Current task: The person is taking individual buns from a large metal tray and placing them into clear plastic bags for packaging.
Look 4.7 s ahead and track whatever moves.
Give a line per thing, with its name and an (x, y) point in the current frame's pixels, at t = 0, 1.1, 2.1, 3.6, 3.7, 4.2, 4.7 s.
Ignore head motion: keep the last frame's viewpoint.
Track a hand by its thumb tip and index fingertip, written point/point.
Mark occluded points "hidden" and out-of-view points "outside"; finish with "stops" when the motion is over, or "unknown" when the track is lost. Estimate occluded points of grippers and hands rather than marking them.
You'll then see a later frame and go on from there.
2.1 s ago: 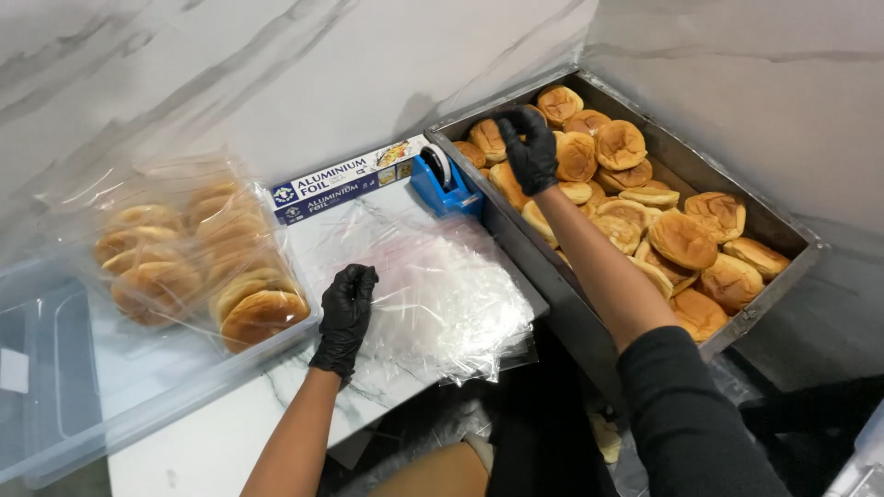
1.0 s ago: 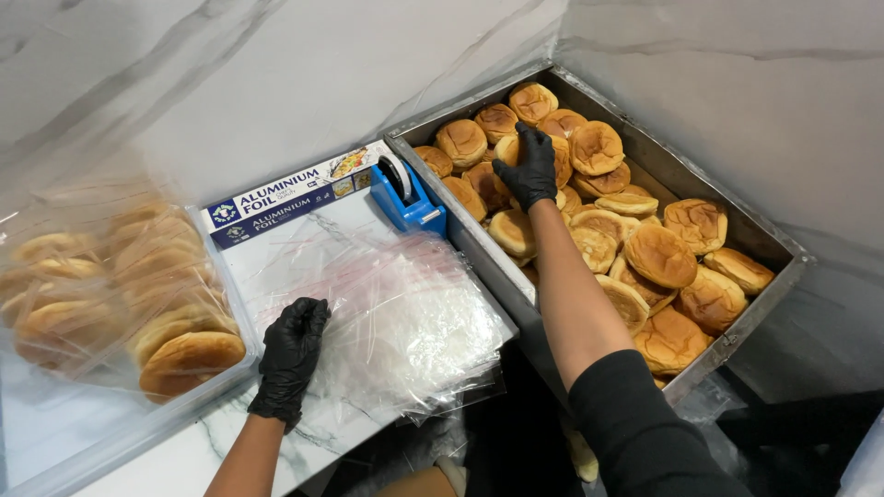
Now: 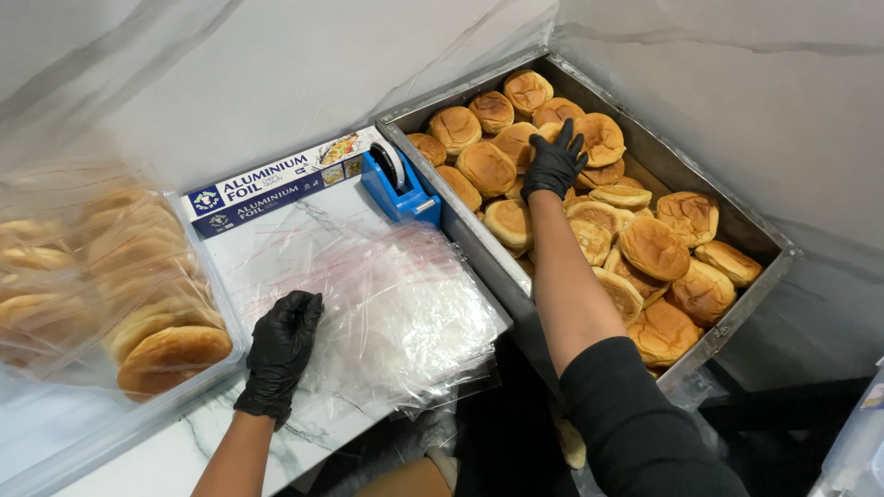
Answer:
round golden bun: (551, 135) (557, 150) (477, 165) stops
round golden bun: (508, 224) (508, 224) (513, 223) (536, 188) (543, 179) (493, 223) (495, 224)
right hand: (533, 139)/(549, 122) (550, 151)/(565, 143) (508, 230)/(508, 195) (558, 172)/(561, 172) (569, 164)/(569, 164) (510, 209)/(507, 210) (534, 220)/(540, 189)

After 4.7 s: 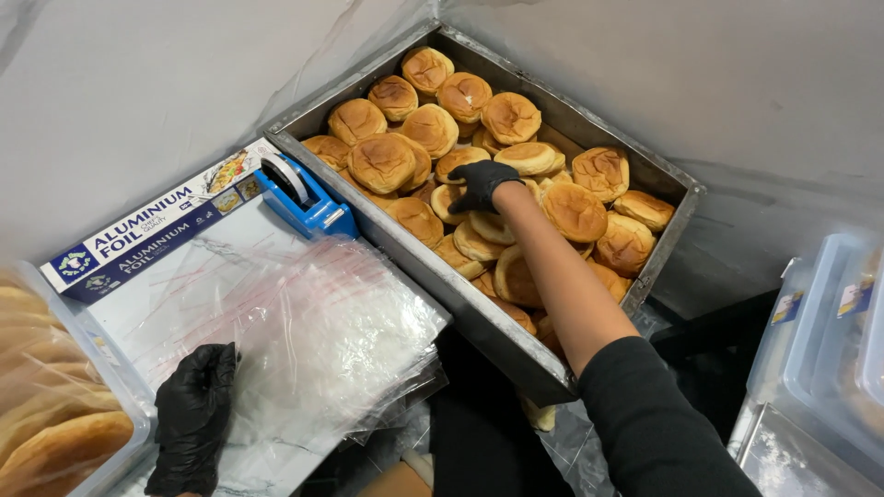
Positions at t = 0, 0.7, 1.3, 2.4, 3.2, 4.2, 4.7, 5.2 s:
flat browned bun: (573, 213) (573, 213) (573, 213) hidden (593, 212) (578, 205) stops
right hand: (448, 212)/(451, 177) (457, 167)/(442, 148) (444, 177)/(455, 144) (535, 155)/(516, 143) (509, 150)/(507, 133) (503, 132)/(510, 144) (491, 133)/(505, 98) (501, 152)/(518, 93)

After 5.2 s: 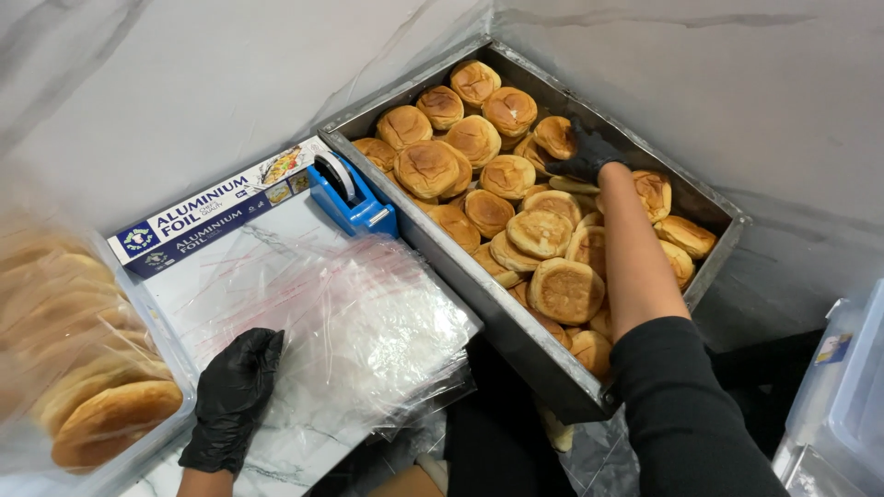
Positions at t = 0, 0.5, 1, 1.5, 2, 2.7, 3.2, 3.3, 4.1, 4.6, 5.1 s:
round golden bun: (587, 149) (613, 151) (548, 142) (355, 237) (304, 257) (282, 283) (283, 288) (285, 289) (294, 325) (300, 341) (304, 355)
clear plastic bag: (344, 322) (344, 322) (335, 328) (328, 329) (319, 332) (322, 340) (309, 334) (307, 335) (305, 337) (304, 347) (305, 354)
left hand: (277, 341)/(276, 344) (277, 340)/(274, 338) (269, 330)/(263, 333) (259, 333)/(268, 334) (270, 336)/(277, 340) (273, 340)/(280, 343) (246, 326)/(253, 327) (246, 328)/(252, 326) (253, 324)/(248, 337) stops
right hand: (546, 167)/(566, 110) (627, 138)/(631, 136) (570, 126)/(553, 120) (345, 207)/(332, 182) (303, 254)/(296, 227) (289, 283)/(270, 235) (307, 308)/(291, 250) (304, 310)/(292, 254) (300, 317)/(293, 287) (298, 312)/(287, 302) (299, 348)/(273, 314)

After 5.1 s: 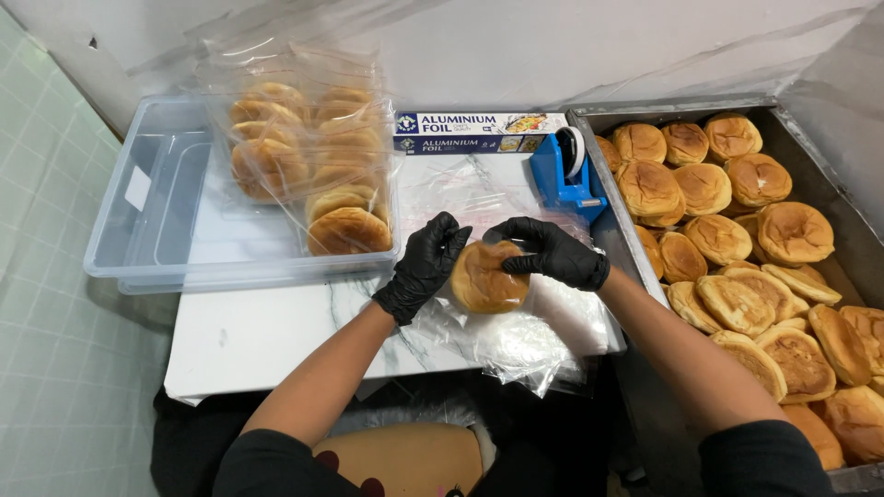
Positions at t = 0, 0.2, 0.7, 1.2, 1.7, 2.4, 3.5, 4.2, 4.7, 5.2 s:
round golden bun: (490, 276) (495, 269) (538, 188) (498, 212) (489, 216) (484, 228) (477, 236) (483, 241) (483, 231) (479, 238)
clear plastic bag: (492, 276) (495, 272) (524, 199) (499, 221) (497, 223) (492, 225) (489, 228) (494, 234) (498, 225) (495, 226)
left hand: (469, 230)/(457, 239) (466, 220)/(458, 226) (445, 211)/(455, 199) (486, 229)/(476, 194) (481, 226)/(473, 201) (480, 225)/(474, 204) (467, 221)/(463, 197) (471, 216)/(466, 190) (477, 219)/(477, 208) (482, 226)/(475, 205)
right hand: (496, 267)/(488, 231) (497, 258)/(490, 226) (560, 188)/(576, 175) (521, 209)/(534, 181) (527, 204)/(531, 201) (517, 219)/(511, 197) (526, 216)/(517, 210) (502, 240)/(499, 207) (533, 195)/(519, 193) (534, 218)/(523, 204)

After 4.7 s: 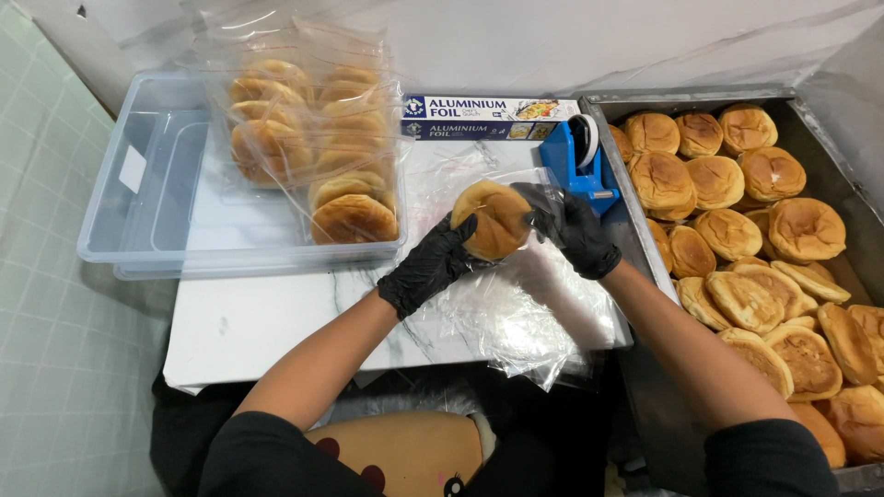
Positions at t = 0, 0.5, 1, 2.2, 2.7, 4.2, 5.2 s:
round golden bun: (492, 221) (486, 228) (488, 228) (478, 211) (488, 215) (497, 220) (507, 230)
clear plastic bag: (507, 215) (504, 216) (505, 216) (503, 184) (515, 191) (504, 193) (505, 207)
left hand: (487, 209)/(486, 196) (492, 216)/(485, 194) (488, 222)/(481, 197) (467, 200)/(466, 183) (479, 194)/(469, 171) (459, 200)/(468, 186) (499, 236)/(494, 205)
right hand: (544, 185)/(530, 181) (543, 208)/(532, 193) (546, 196)/(543, 197) (559, 177)/(554, 155) (493, 225)/(502, 197) (546, 188)/(545, 191) (559, 179)/(548, 176)

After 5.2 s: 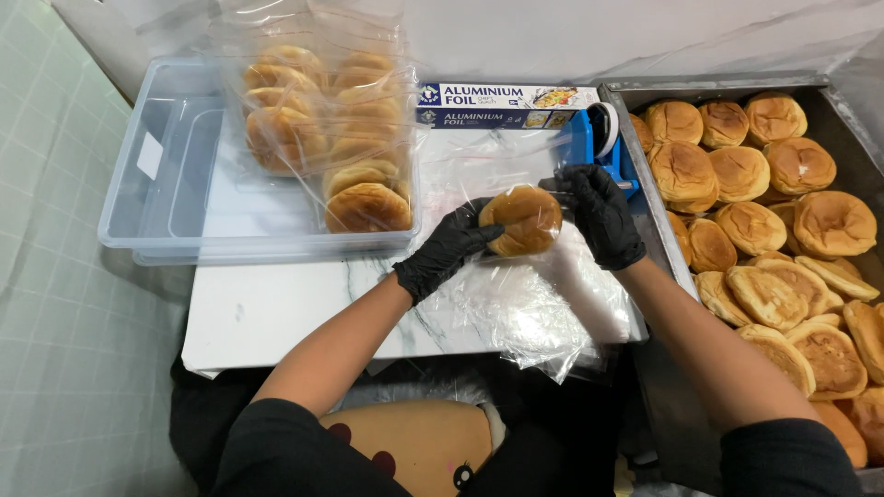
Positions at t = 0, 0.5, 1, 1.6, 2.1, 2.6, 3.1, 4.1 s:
round golden bun: (521, 221) (501, 203) (506, 209) (507, 210) (511, 212) (515, 217) (530, 196) (514, 215)
clear plastic bag: (519, 197) (492, 176) (504, 183) (507, 189) (513, 194) (516, 195) (533, 171) (509, 194)
left hand: (513, 227)/(508, 195) (496, 206)/(486, 180) (496, 214)/(489, 186) (498, 209)/(492, 179) (491, 200)/(493, 175) (464, 187)/(477, 174) (496, 225)/(497, 220) (504, 234)/(494, 196)
right hand: (575, 169)/(564, 165) (541, 219)/(544, 224) (552, 192)/(543, 189) (545, 191)/(540, 184) (503, 231)/(509, 202) (506, 230)/(508, 206) (522, 206)/(525, 187) (518, 207)/(512, 203)

